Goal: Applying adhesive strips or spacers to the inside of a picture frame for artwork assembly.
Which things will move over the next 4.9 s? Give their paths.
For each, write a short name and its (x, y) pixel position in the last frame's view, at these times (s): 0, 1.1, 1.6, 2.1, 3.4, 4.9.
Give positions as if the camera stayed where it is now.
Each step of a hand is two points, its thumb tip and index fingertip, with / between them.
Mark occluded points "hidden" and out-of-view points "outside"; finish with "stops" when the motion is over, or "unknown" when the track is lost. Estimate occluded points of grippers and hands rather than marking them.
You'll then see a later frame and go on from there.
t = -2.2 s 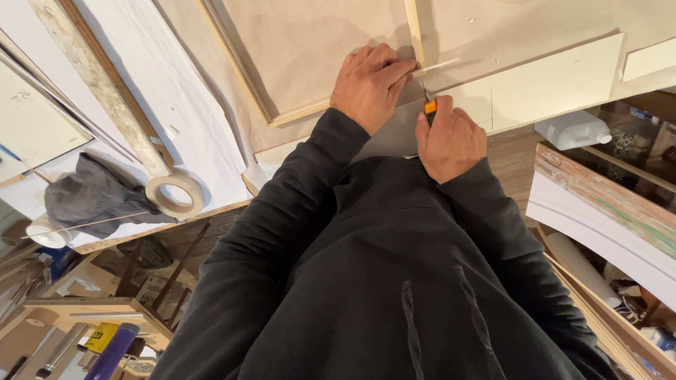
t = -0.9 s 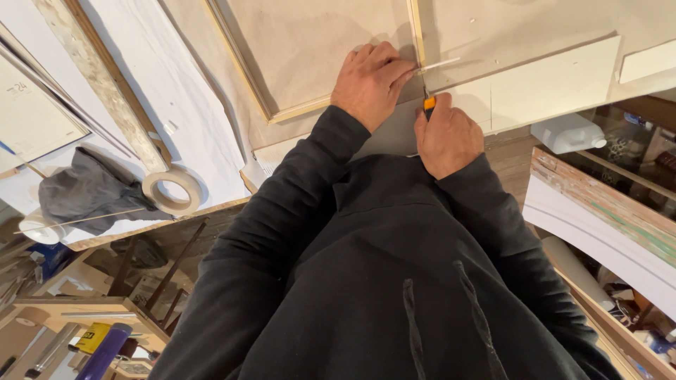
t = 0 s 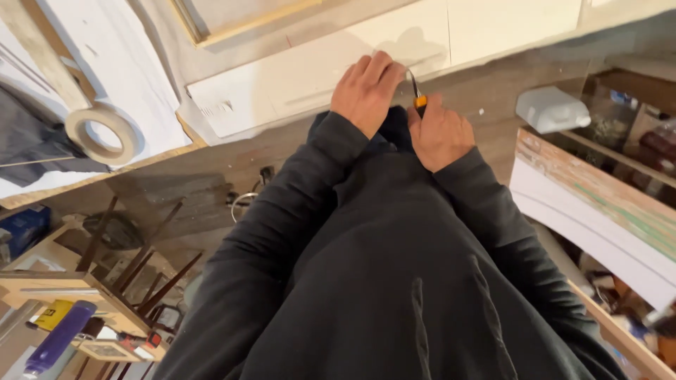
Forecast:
yellow and black utility knife: (420, 102) (447, 97) (507, 80) (553, 86) (512, 120) (415, 117)
thin white spacer strip: (408, 70) (325, 114) (415, 90) (421, 92) (384, 119) (363, 113)
left hand: (397, 86)/(399, 78) (400, 93)/(404, 82) (378, 104)/(376, 91) (328, 107)/(323, 101) (328, 122)/(322, 116) (393, 119)/(391, 111)
right hand: (413, 111)/(431, 104) (431, 97)/(449, 92) (477, 72)/(474, 80) (528, 73)/(528, 79) (462, 116)/(468, 121) (415, 120)/(421, 120)

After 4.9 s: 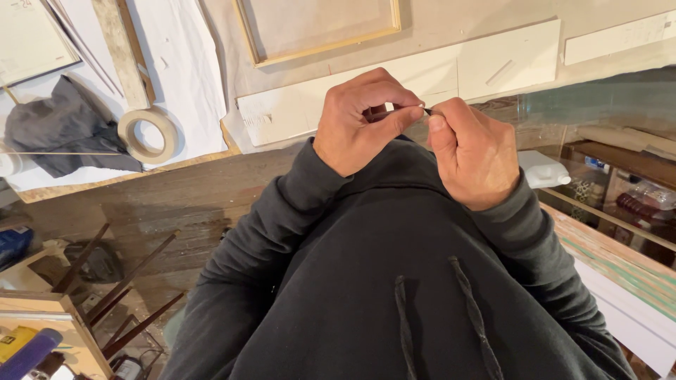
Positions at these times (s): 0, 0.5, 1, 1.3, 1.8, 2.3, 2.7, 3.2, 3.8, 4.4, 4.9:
yellow and black utility knife: (433, 114) (430, 121) (479, 132) (464, 124) (477, 153) (624, 303) hidden hidden hidden (610, 48) (610, 48)
thin white spacer strip: (391, 107) (397, 108) (424, 102) (425, 106) (373, 92) (297, 45) (330, 42) (321, 67) (366, 72) (379, 81) (348, 88)
left hand: (416, 112)/(415, 107) (415, 115)/(421, 106) (420, 114)/(432, 90) (424, 116)/(436, 90) (357, 54)/(362, 49) outside outside (269, 5)/(279, 17) (291, 26)/(297, 28) (299, 72)/(300, 69) (282, 97)/(281, 93)
right hand: (434, 115)/(438, 118) (433, 123)/(439, 124) (449, 120)/(445, 115) (435, 109)/(437, 110) (469, 114)/(468, 116) (586, 275)/(583, 284) outside (643, 192)/(659, 176) (632, 50)/(652, 36) (478, 89)/(476, 63) (421, 87)/(418, 77)

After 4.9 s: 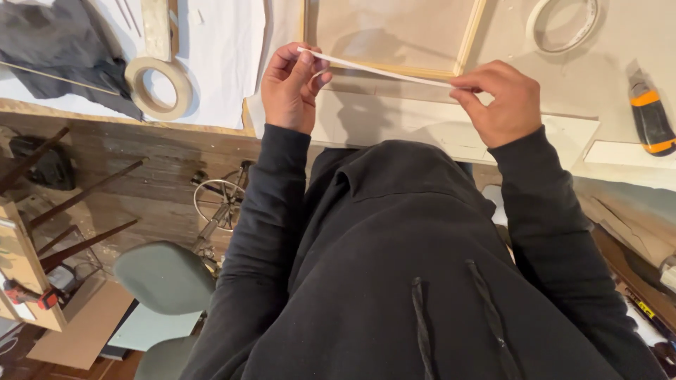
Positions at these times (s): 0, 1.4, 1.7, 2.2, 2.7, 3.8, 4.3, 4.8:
light wooden picture frame: (391, 26) (391, 26) (391, 26) (391, 26) (391, 26) (396, 1) outside outside
thin white spacer strip: (378, 71) (379, 67) (379, 68) (385, 74) (346, 73) (373, 88) (480, 63) (483, 61)
left hand: (303, 57)/(303, 51) (298, 69)/(297, 48) (301, 69)/(299, 59) (303, 66)/(302, 59) (428, 84)/(440, 70) outside outside (361, 96)/(374, 92)
right hand: (454, 94)/(455, 83) (449, 62)/(444, 59) (448, 60)/(444, 58) (445, 87)/(449, 70) (448, 84)/(448, 62) (400, 115)/(388, 110) (442, 99)/(448, 81) unknown

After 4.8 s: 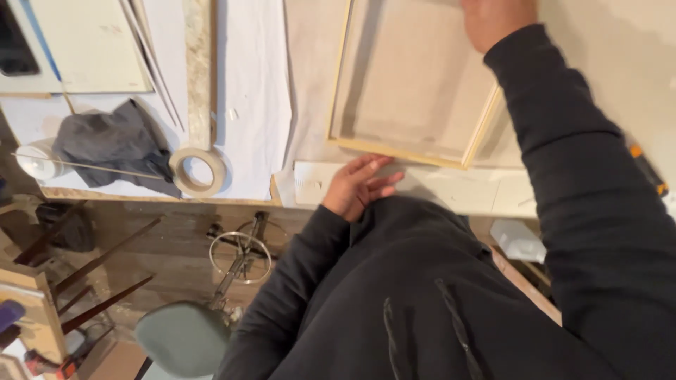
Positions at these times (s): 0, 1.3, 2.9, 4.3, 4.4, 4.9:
light wooden picture frame: (417, 74) (406, 117) stops
long thin white spacer strip: hidden (119, 58) (420, 168) (454, 174) (455, 184) (428, 181)
left hand: (373, 165)/(384, 157) (158, 110)/(152, 113) (275, 156)/(282, 156) (333, 166)/(341, 157) (340, 167)/(348, 157) (315, 166)/(317, 160)

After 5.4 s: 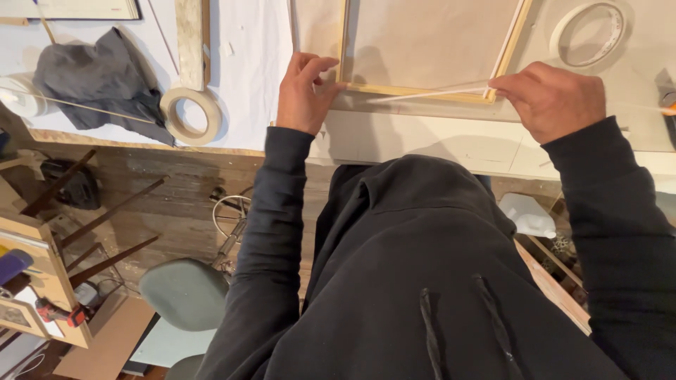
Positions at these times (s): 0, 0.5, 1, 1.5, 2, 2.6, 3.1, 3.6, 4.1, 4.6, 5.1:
yellow and black utility knife: (668, 97) (668, 97) (668, 97) (668, 97) (668, 97) (668, 97) (639, 126) (586, 150) (513, 183) (523, 170) (523, 169)
long thin white spacer strip: (449, 92) (448, 84) (446, 85) (464, 92) (479, 94) (486, 97) (481, 102) (479, 98) (472, 96) stops
left hand: (344, 84)/(337, 65) (342, 93)/(343, 61) (346, 86)/(347, 80) (349, 87)/(348, 81) (466, 101)/(473, 85) (459, 99)/(476, 93) stops
right hand: (498, 96)/(498, 85) (501, 88)/(500, 82) (484, 92)/(487, 87) (500, 90)/(514, 90) (493, 88)/(509, 92) (565, 80)/(578, 85) (641, 139)/(636, 138) unknown

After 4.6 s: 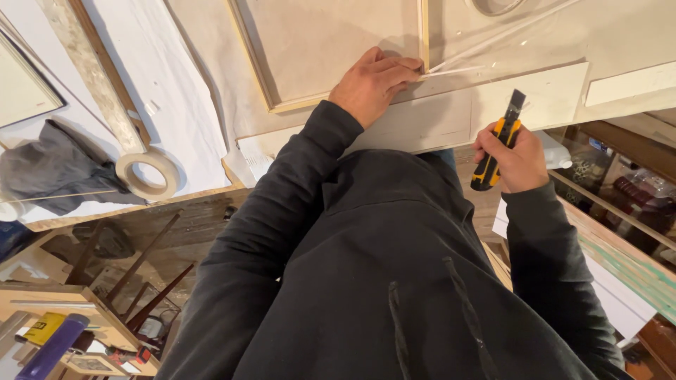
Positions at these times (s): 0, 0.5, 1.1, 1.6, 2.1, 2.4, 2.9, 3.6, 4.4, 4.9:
yellow and black utility knife: (499, 141) (498, 140) (517, 114) (583, 36) (664, 148) (499, 121) (437, 110) (440, 113) (523, 88) (550, 68)
long thin white spacer strip: (423, 76) (423, 76) (424, 74) (425, 74) (430, 72) (434, 70) (430, 71) (438, 67) (415, 99) (415, 99)
left hand: (407, 86)/(416, 76) (406, 87)/(416, 77) (405, 88)/(417, 78) (404, 89)/(417, 77) (408, 86)/(419, 75) (408, 84)/(420, 75) (408, 86)/(417, 77) (423, 105)/(421, 77) (272, 301)/(257, 295) (308, 232)/(305, 228)
right hand: (483, 134)/(484, 135) (482, 132)/(484, 133) (500, 100)/(500, 98) outside/(591, 13) (595, 94)/(586, 100) (483, 107)/(483, 116) (424, 122)/(444, 103) (426, 120)/(442, 101) (499, 90)/(511, 81) (518, 68)/(531, 68)

